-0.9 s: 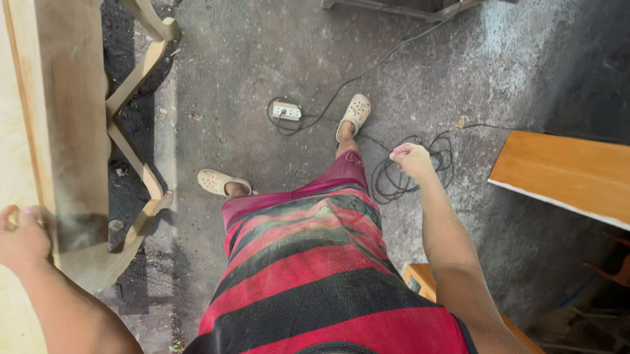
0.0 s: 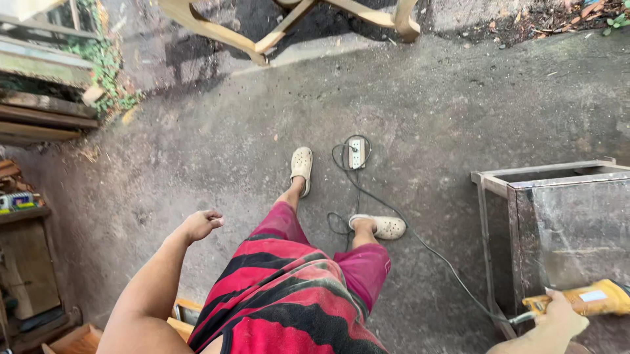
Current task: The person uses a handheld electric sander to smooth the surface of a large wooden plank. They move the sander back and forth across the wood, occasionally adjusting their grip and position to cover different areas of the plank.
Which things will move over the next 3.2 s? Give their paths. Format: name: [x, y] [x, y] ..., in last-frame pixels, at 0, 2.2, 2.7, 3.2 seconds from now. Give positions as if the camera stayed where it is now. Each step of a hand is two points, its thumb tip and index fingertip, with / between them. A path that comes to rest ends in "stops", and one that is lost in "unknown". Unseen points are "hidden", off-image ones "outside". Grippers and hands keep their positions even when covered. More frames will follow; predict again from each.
yellow and grey electric sander: [589, 300] [414, 11] outside outside
right hand: [546, 283]/[565, 300] [384, 36]/[402, 29] outside outside

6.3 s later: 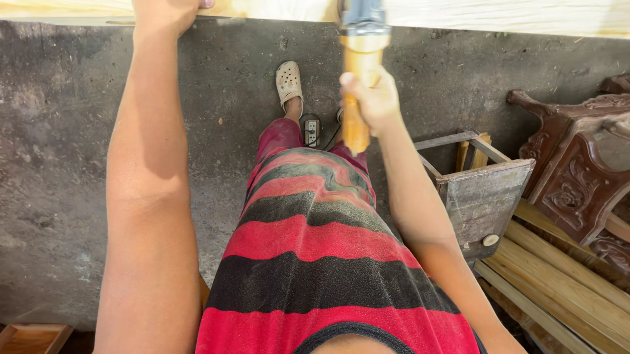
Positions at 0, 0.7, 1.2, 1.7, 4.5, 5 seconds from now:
yellow and grey electric sander: [362, 63] [471, 83] [437, 82] [573, 91] [282, 108] [358, 88]
left hand: [211, 1]/outside outside [327, 2]/outside [310, 6]/outside unknown
right hand: [345, 78]/[350, 74] [456, 89]/[454, 88] [428, 97]/[432, 85] [564, 93]/[555, 91] [273, 127]/[279, 111] [343, 104]/[348, 97]

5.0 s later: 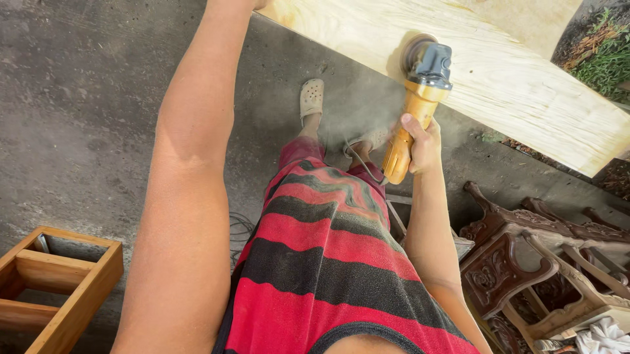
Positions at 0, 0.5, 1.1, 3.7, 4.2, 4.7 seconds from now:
yellow and grey electric sander: [418, 106] [338, 60] [351, 51] [454, 122] [357, 95] [416, 132]
right hand: [402, 113]/[402, 110] [332, 67]/[335, 67] [340, 61]/[342, 60] [448, 119]/[438, 121] [344, 104]/[347, 101] [408, 132]/[403, 133]

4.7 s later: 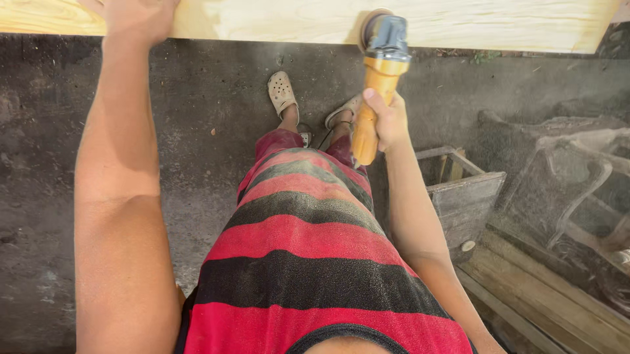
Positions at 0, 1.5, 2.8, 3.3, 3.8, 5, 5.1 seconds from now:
yellow and grey electric sander: [379, 87] [538, 89] [526, 87] [449, 86] [321, 68] [535, 63] [554, 64]
left hand: outside [333, 15]/outside [350, 30]/outside [330, 30]/[313, 2] unknown
right hand: [369, 91]/[368, 92] [532, 89]/[521, 91] [521, 90]/[509, 89] [442, 88]/[434, 89] [312, 78]/[314, 70] [527, 64]/[519, 68] [548, 63]/[537, 68]

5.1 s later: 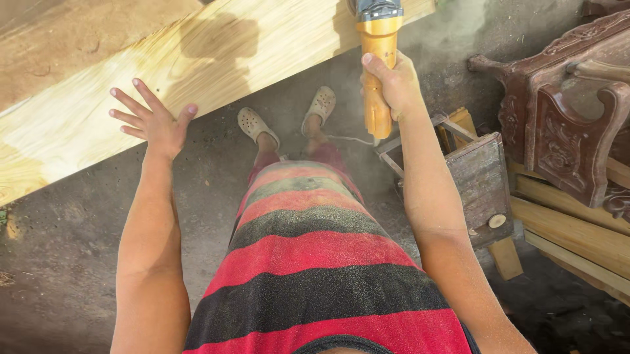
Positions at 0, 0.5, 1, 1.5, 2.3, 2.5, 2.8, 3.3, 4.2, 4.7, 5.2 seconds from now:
yellow and grey electric sander: [379, 51] [381, 48] [393, 44] [375, 30] [221, 153] [195, 162] [263, 130] [365, 72] [381, 40] [339, 81] [288, 108]
left hand: [194, 108]/[134, 84] [189, 101]/[125, 79] [191, 102]/[125, 78] [203, 110]/[142, 86] [113, 158]/[86, 153] [105, 161]/[74, 155] [150, 133]/[118, 117] [234, 109]/[176, 77] [231, 115]/[175, 87] [245, 114]/[194, 87] [134, 165]/[90, 160]
right hand: [366, 56]/[369, 60] [373, 49]/[372, 51] [383, 47]/[380, 46] [363, 35]/[365, 41] [213, 164]/[221, 157] [190, 175]/[199, 163] [252, 141]/[260, 137] [353, 77]/[355, 79] [374, 39]/[373, 41] [330, 86]/[334, 87] [278, 112]/[287, 110]

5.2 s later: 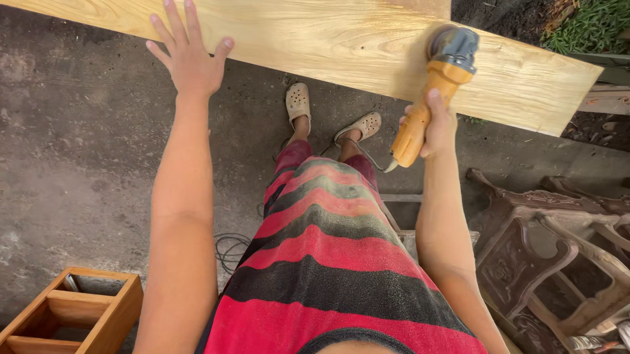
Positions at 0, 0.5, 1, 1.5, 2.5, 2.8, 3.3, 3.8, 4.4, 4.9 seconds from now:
yellow and grey electric sander: [437, 94] [368, 59] [483, 79] [484, 72] [489, 105] [361, 82] [422, 82] [341, 86] [506, 115] [527, 118]
left hand: [234, 43]/[193, 3] [220, 50]/[177, 6] [304, 52]/[272, 4] [366, 63]/outside [364, 77]/[353, 25] [251, 44]/outside [238, 52]/[203, 1] [233, 26]/outside [339, 76]/[305, 10] [325, 70]/[290, 3]
right hand: [434, 91]/[424, 96] [357, 53]/[358, 63] [482, 71]/[468, 79] [487, 68]/[473, 71] [491, 100]/[476, 104] [351, 86]/[352, 89] [417, 78]/[411, 85] [337, 92]/[340, 87] [508, 110]/[491, 114] [530, 113]/[507, 113]

